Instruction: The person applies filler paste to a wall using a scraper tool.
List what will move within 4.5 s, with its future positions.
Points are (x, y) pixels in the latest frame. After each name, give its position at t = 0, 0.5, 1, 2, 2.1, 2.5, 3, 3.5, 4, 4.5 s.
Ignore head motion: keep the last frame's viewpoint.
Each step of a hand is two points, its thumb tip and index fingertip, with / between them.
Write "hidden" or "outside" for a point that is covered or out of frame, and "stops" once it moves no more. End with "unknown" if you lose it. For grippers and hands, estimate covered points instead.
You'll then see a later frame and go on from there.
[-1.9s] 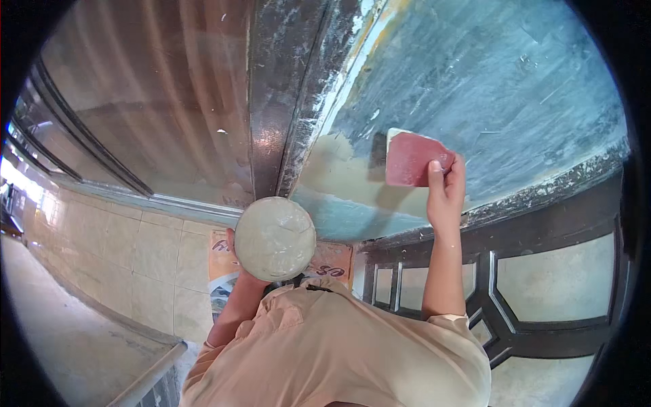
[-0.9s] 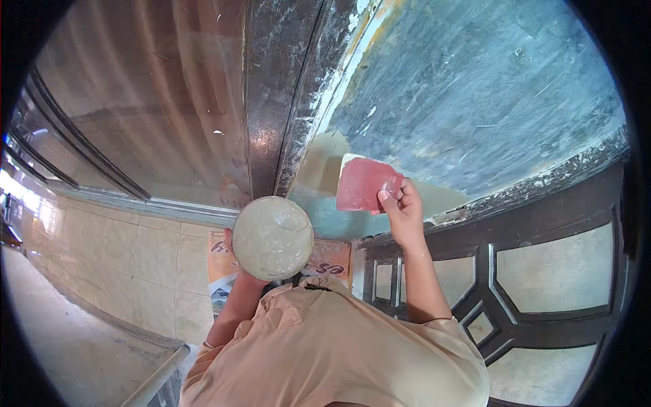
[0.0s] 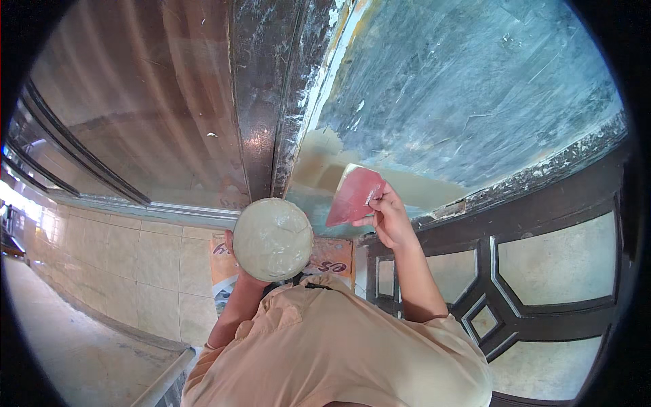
round tub of filler paste: (273, 240) (273, 241) (267, 244) (233, 255) (229, 256) (230, 256) (231, 255) (245, 255) (281, 252) (298, 252)
red plastic scraper: (356, 196) (365, 177) (380, 169) (312, 175) (309, 190) (310, 186) (308, 184) (322, 198) (338, 238) (326, 189)
left hand: (220, 230)/(270, 208) (219, 231)/(266, 208) (212, 235)/(261, 211) (182, 244)/(234, 222) (178, 245)/(229, 224) unknown
right hand: (371, 198)/(365, 178) (384, 179)/(385, 172) (395, 173)/(400, 167) (319, 179)/(317, 178) (317, 193)/(314, 193) (318, 188)/(315, 189) (318, 183)/(314, 185) (331, 198)/(325, 201) (343, 240)/(342, 240) (333, 195)/(340, 196)

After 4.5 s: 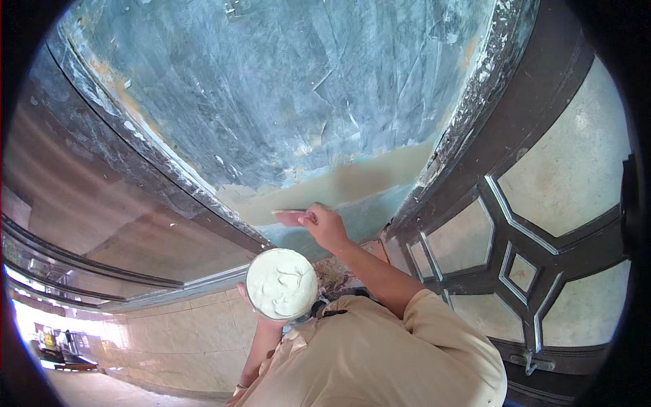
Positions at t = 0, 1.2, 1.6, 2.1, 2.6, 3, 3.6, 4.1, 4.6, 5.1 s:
round tub of filler paste: (282, 285) (304, 275) (318, 268) (326, 265) (332, 260) (333, 260) (327, 265) (342, 252) (318, 258) (302, 263)
red plastic scraper: (292, 218) (383, 188) (412, 163) (397, 188) (392, 192) (397, 184) (390, 194) (389, 216) (381, 201) (338, 218)
left hand: (232, 284)/(273, 257) (256, 278)/(295, 247) (269, 270)/(307, 241) (281, 264)/(315, 241) (288, 258)/(328, 228) (289, 260)/(331, 230) (282, 260)/(320, 236) (296, 251)/(341, 223) (269, 264)/(303, 233) (249, 277)/(293, 234)
right hand: (300, 220)/(309, 217) (393, 186)/(389, 191) (424, 159)/(417, 167) (408, 183)/(401, 193) (403, 186)/(397, 194) (410, 178)/(401, 188) (400, 185)/(394, 197) (398, 215)/(397, 216) (394, 222)/(398, 207) (351, 250)/(347, 239)

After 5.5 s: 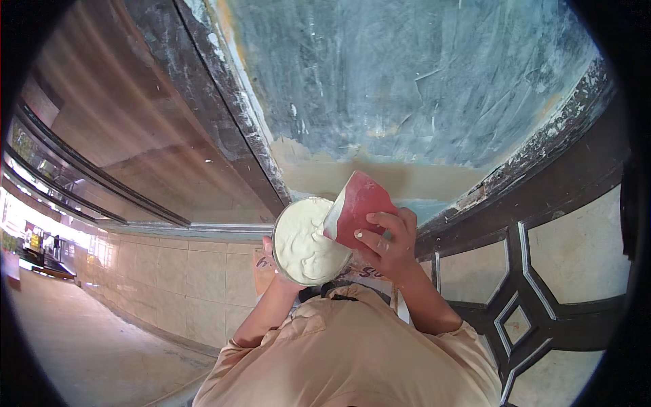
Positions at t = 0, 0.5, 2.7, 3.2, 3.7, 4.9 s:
round tub of filler paste: (311, 241) (299, 243) hidden (263, 244) stops
red plastic scraper: (359, 210) (342, 214) (336, 164) (335, 158) (347, 141) (333, 166)
right hand: (356, 247)/(357, 236) (347, 243)/(343, 229) (351, 165)/(356, 159) (348, 161)/(351, 154) (360, 148)/(365, 141) (346, 168)/(350, 163)

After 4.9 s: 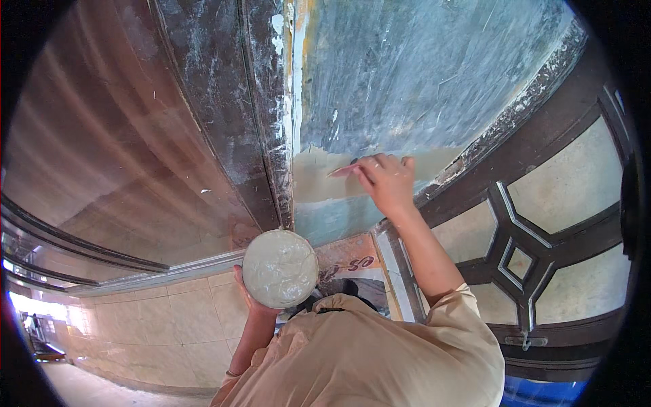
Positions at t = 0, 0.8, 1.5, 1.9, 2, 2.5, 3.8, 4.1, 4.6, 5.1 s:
red plastic scraper: (347, 169) (328, 177) (323, 161) (331, 153) (335, 164) (370, 152) (333, 163) (321, 202) (343, 172) (359, 160)
right hand: (361, 168)/(365, 163) (344, 172)/(348, 168) (339, 165)/(347, 161) (344, 162)/(355, 159) (349, 170)/(359, 165) (381, 157)/(389, 154) (347, 169)/(353, 164) (335, 197)/(338, 191) (360, 173)/(364, 169) (368, 167)/(377, 164)

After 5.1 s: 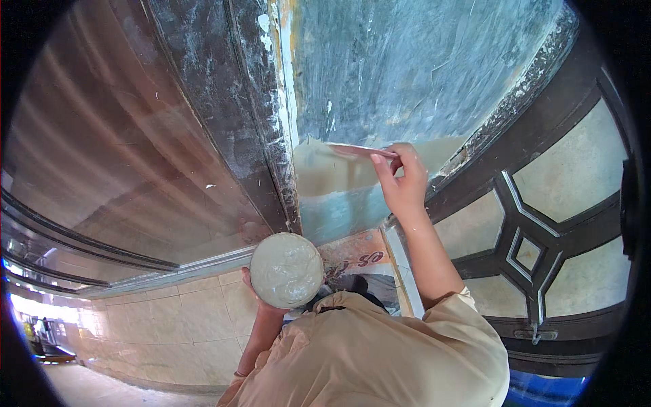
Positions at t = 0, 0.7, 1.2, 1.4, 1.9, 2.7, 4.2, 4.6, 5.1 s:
round tub of filler paste: (287, 271) (297, 266) (322, 257) (337, 249) (353, 242) (386, 223) (340, 237) (328, 239) (327, 239)
red plastic scraper: (361, 151) (347, 193) (389, 193) (350, 180) (414, 194) (421, 196) (378, 154) (388, 145) (382, 151)
left hand: (237, 269)/(277, 243) (248, 265)/(288, 239) (273, 255)/(313, 228) (289, 247)/(329, 219) (310, 246)/(339, 216) (332, 231)/(375, 193) (293, 236)/(333, 209) (280, 241)/(317, 216) (278, 241)/(315, 216)
right hand: (371, 157)/(379, 154) (355, 193)/(361, 191) (397, 193)/(400, 193) (363, 183)/(366, 181) (425, 194)/(425, 195) (425, 202)/(425, 196) (393, 154)/(394, 146) (405, 143)/(407, 136) (398, 152)/(400, 144)

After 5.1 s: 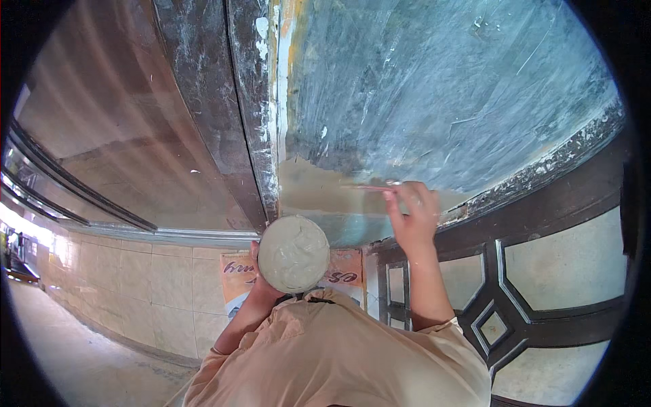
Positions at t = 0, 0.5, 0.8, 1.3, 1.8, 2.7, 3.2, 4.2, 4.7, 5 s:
round tub of filler paste: (294, 254) (290, 256) (287, 257) (287, 259) (281, 260) (270, 260) (259, 259) (245, 255) stops
red plastic scraper: (371, 187) (356, 192) (371, 185) (346, 195) (341, 186) (327, 169) (331, 163) (316, 230) (313, 221) (315, 231)
right hand: (388, 193)/(393, 185) (372, 195)/(375, 189) (380, 192)/(385, 185) (362, 198)/(365, 194) (359, 191)/(362, 186) (343, 180)/(346, 172) (354, 173)/(358, 170) (330, 231)/(336, 227) (329, 220)/(334, 216) (332, 228)/(336, 224)

